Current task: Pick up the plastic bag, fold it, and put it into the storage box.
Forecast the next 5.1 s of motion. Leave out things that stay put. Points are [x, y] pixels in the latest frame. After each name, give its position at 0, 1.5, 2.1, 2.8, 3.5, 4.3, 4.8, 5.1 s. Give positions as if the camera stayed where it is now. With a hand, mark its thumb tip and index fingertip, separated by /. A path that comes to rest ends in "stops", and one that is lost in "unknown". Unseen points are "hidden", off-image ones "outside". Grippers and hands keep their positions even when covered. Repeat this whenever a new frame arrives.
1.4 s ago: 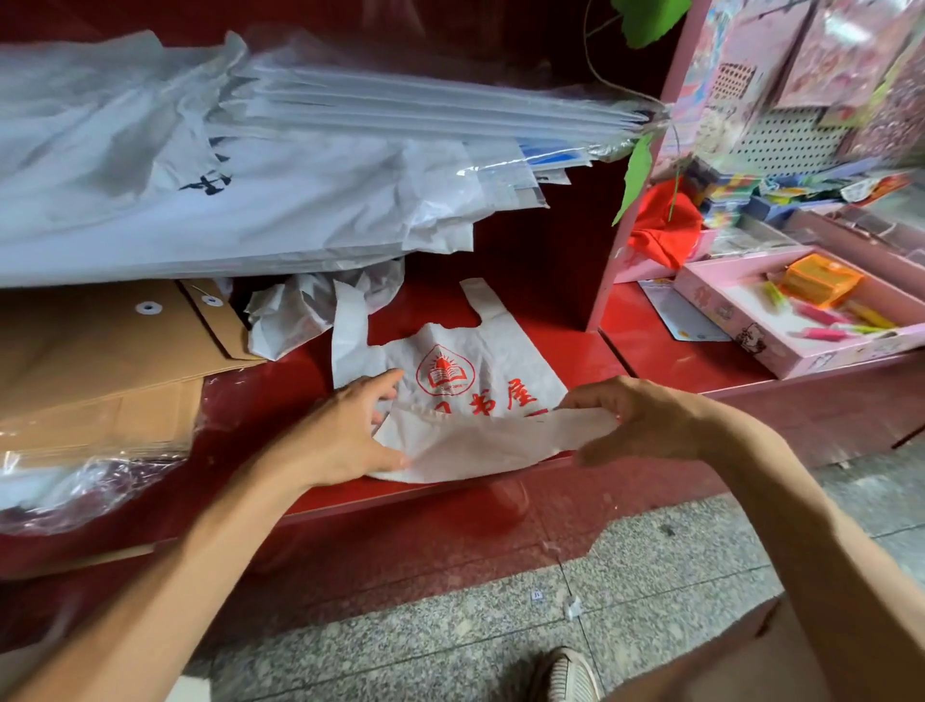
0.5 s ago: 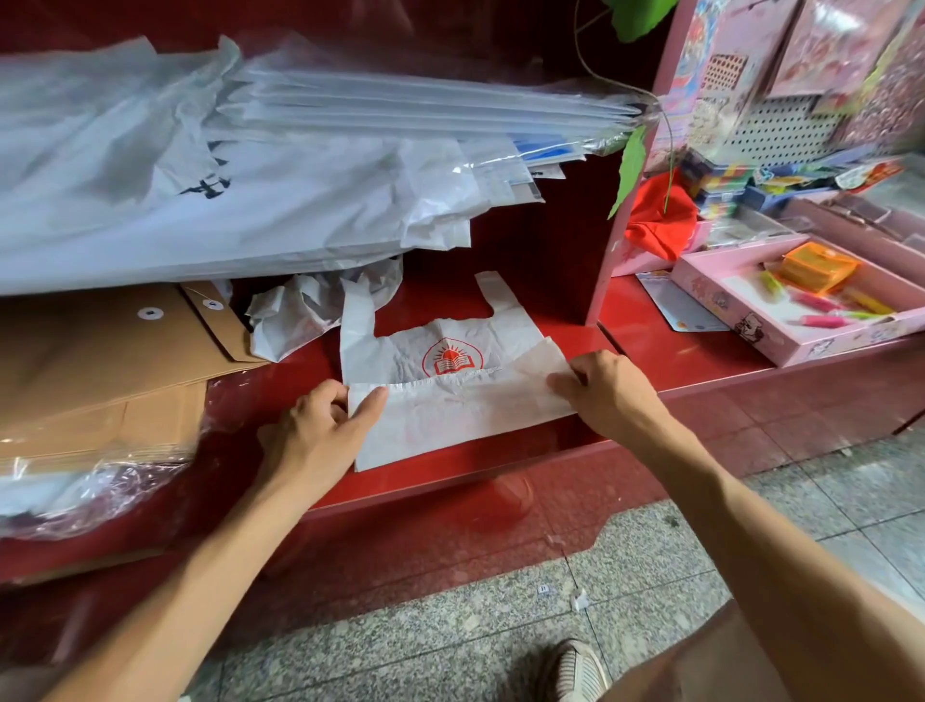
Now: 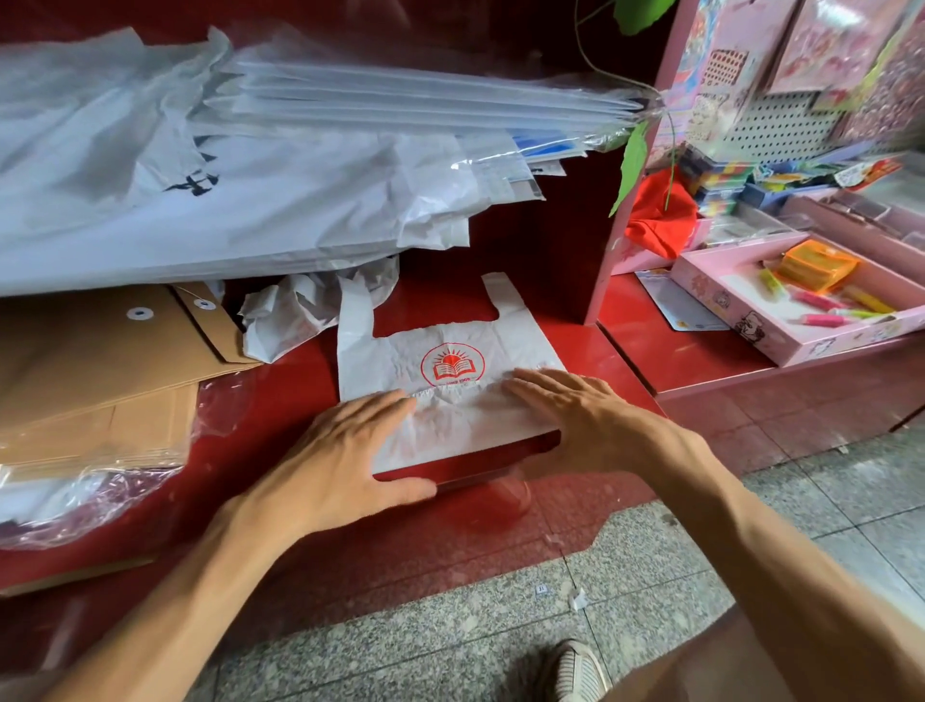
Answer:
white plastic bag with red print: [452, 394] [455, 432] [461, 404] [498, 379] [496, 480] [457, 390] [456, 386] [465, 387]
left hand: [436, 493]/[421, 390] [358, 464]/[395, 424] [404, 438]/[385, 356] [376, 426]/[390, 388] [471, 526]/[487, 480] [452, 492]/[457, 399] [451, 443]/[442, 419] [439, 399]/[429, 433]
right hand: [514, 470]/[499, 376] [572, 410]/[558, 411] [532, 396]/[544, 335] [585, 305]/[571, 320] [524, 348]/[529, 342] [476, 394]/[466, 366] [480, 438]/[490, 430] [495, 408]/[522, 418]

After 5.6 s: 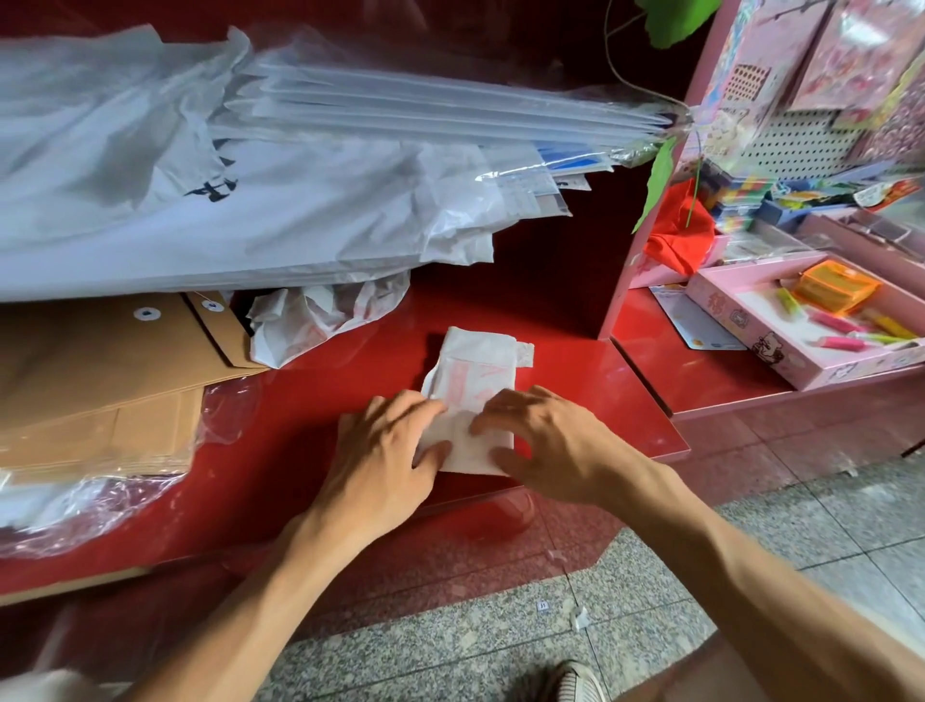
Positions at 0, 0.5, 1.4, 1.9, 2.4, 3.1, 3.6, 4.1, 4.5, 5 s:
white plastic bag with red print: [474, 397] [467, 413] [455, 428] [403, 440] outside outside outside outside hidden hidden
white plastic bag with red print: [324, 316] [324, 316] [324, 316] [324, 316] [324, 316] [324, 316] [324, 316] [324, 316] [331, 304] [431, 379]
left hand: [468, 450]/[451, 404] [464, 503]/[447, 453] [441, 448]/[440, 417] [371, 450]/[359, 452] outside outside outside [28, 619]/[34, 549] [307, 381]/[322, 342] [385, 441]/[386, 446]
right hand: [489, 452]/[468, 416] [508, 455]/[512, 450] [485, 431]/[474, 401] [414, 413]/[430, 409] outside outside outside [268, 443]/[242, 445] [484, 457]/[471, 423] [493, 381]/[492, 306]

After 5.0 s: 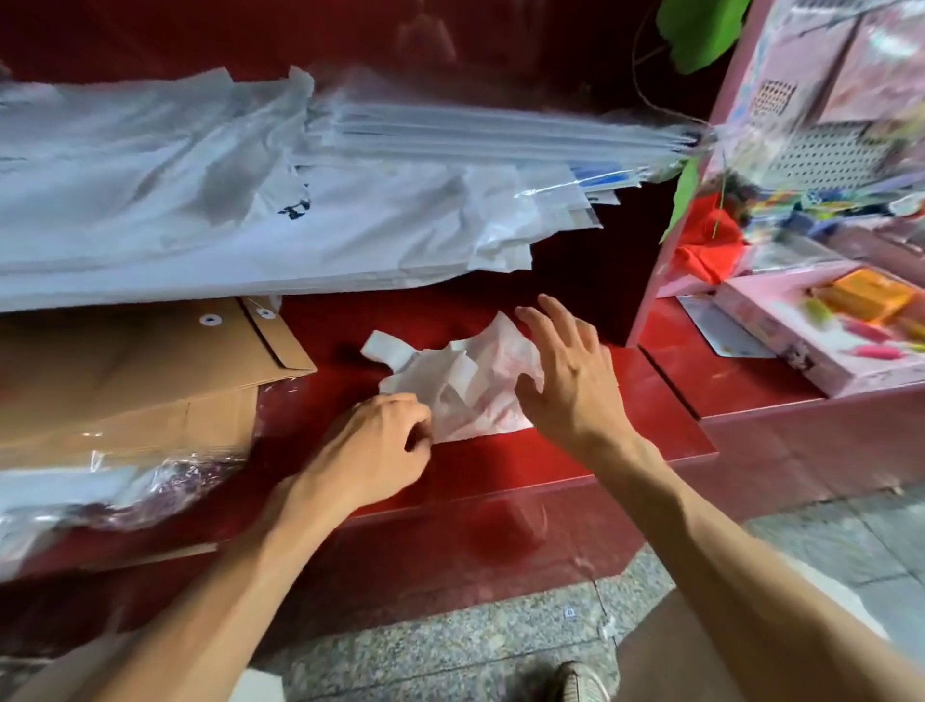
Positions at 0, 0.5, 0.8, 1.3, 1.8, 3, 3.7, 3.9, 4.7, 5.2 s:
white plastic bag with red print: [465, 382] [472, 373] [461, 386] [448, 422] [444, 437] [495, 496] [503, 491] [492, 476] [445, 399] [434, 384]
left hand: [425, 437]/[425, 442] [384, 403]/[382, 402] [394, 322]/[431, 370] [429, 398]/[426, 369] [357, 427]/[357, 367] [435, 426]/[440, 406] [394, 367]/[383, 315] [380, 369]/[369, 316] [474, 499]/[466, 393] [373, 418]/[366, 425]
right hand: [526, 383]/[526, 313] [546, 380]/[572, 390] [525, 414]/[507, 425] [462, 433]/[458, 404] [496, 416]/[520, 425] [516, 317]/[527, 277] [490, 428]/[471, 384] [482, 423]/[466, 378] [499, 512]/[456, 417] [535, 390]/[562, 412]

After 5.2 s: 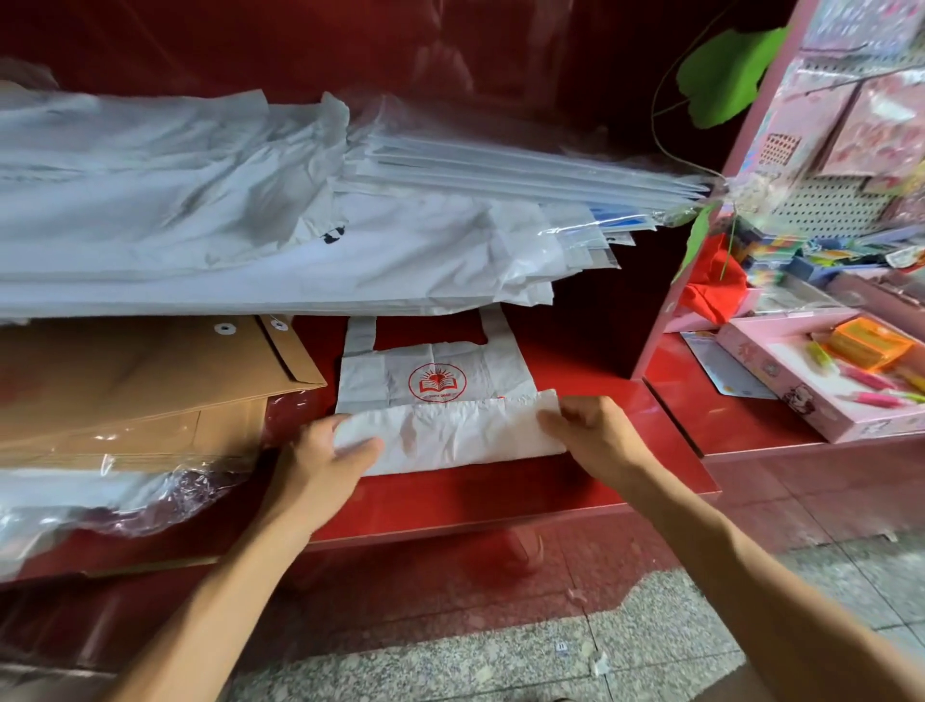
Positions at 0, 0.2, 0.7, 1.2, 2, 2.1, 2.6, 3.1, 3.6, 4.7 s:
white plastic bag with red print: [441, 405] [445, 409] [449, 408] [442, 414] [448, 442] [449, 441] [453, 478] [469, 440] [464, 454] [447, 425]
left hand: [382, 436]/[374, 443] [362, 432]/[339, 465] [380, 437]/[403, 410] [426, 483]/[410, 408] [363, 461]/[354, 399] [411, 481]/[406, 411] [370, 547]/[388, 450] [388, 466]/[372, 426] [437, 536]/[437, 435] [434, 564]/[437, 472]
right hand: [542, 418]/[568, 441] [543, 399]/[562, 424] [532, 401]/[550, 403] [471, 481]/[488, 402] [546, 417]/[562, 409] [501, 447]/[513, 408] [537, 520]/[512, 442] [564, 430]/[573, 442] [487, 527]/[488, 427] [471, 536]/[443, 475]

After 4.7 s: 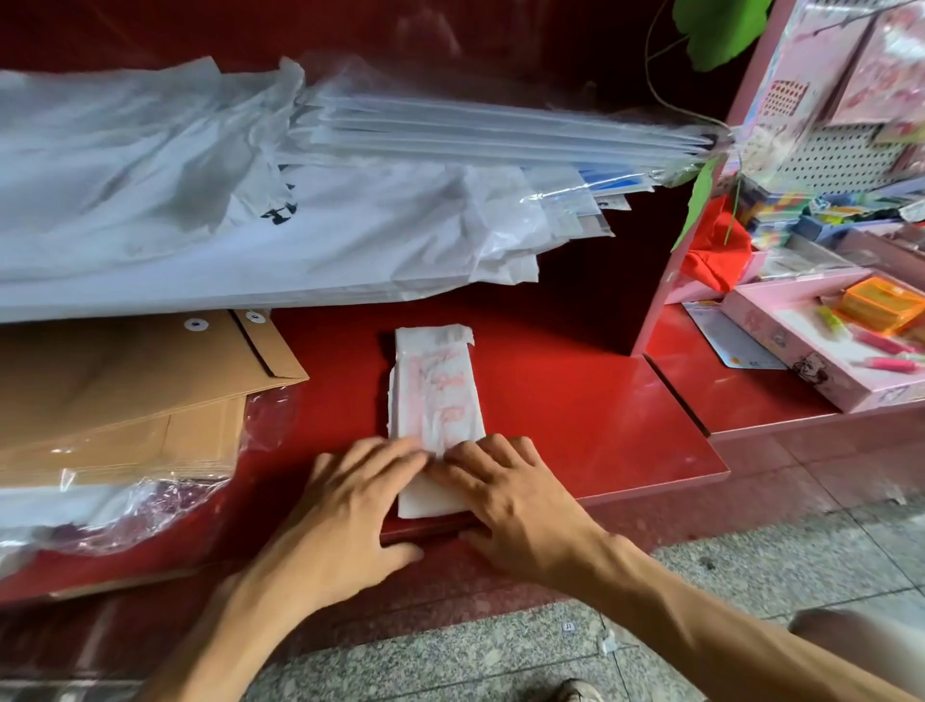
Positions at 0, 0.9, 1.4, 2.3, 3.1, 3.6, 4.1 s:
white plastic bag with red print: [435, 417] [430, 436] [424, 454] [418, 464] outside outside outside
left hand: [427, 565]/[427, 467] [423, 536]/[407, 448] [420, 492]/[411, 430] [393, 451]/[395, 458] outside outside outside
right hand: [465, 533]/[433, 469] [458, 529]/[451, 462] [460, 483]/[449, 436] [431, 446]/[455, 447] outside outside outside

